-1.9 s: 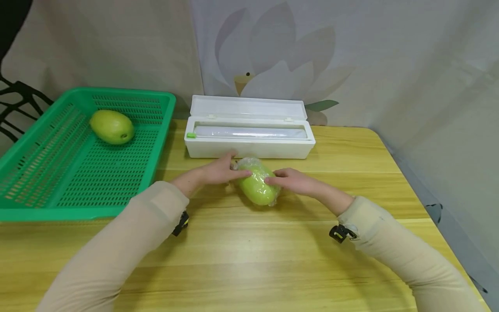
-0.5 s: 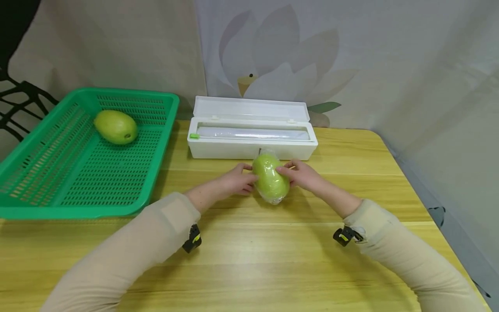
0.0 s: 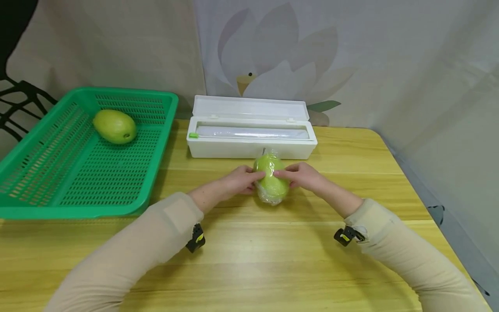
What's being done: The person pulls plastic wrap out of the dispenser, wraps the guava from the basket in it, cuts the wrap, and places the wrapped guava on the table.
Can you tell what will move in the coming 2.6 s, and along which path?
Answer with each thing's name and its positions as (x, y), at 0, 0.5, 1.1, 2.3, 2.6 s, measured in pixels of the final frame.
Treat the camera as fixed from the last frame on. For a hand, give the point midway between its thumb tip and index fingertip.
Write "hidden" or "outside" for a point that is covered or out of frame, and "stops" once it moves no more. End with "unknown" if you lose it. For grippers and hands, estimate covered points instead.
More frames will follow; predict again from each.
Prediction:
green guava in plastic wrap: (271, 178) (297, 156) (343, 133) (335, 159) (335, 159)
left hand: (256, 175) (280, 149) (323, 135) (305, 148) unknown
right hand: (274, 174) (305, 152) (350, 129) (349, 136) unknown

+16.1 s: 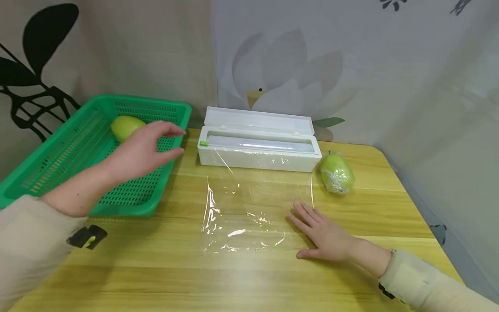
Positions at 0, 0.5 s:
left hand: (181, 143) (127, 96)

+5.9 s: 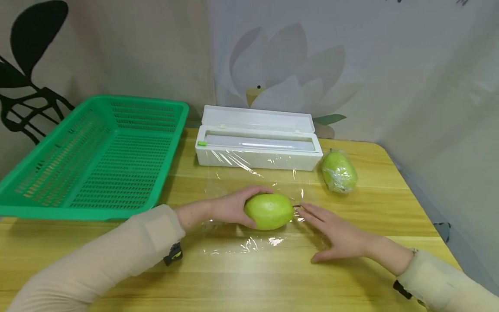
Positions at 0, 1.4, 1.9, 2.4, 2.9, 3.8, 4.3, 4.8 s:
oval green guava: (269, 211) (267, 204) (267, 204) (267, 204) (267, 212) (266, 205) (262, 187) (262, 176)
clear plastic wrap sheet: (256, 206) (258, 206) (258, 206) (258, 206) (259, 207) (262, 198) (263, 183) (264, 175)
left hand: (261, 210) (206, 257) (205, 252) (205, 251) (202, 255) (201, 238) (204, 207) (209, 175)
right hand: (299, 234) (308, 250) (309, 250) (309, 247) (311, 248) (316, 238) (319, 210) (317, 180)

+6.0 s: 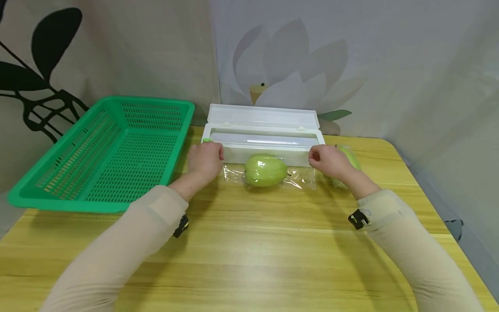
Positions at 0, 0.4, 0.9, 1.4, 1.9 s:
left hand: (214, 161) (237, 159) (257, 168) (254, 169) (251, 170)
right hand: (307, 161) (308, 161) (287, 158) (270, 171) (268, 170)

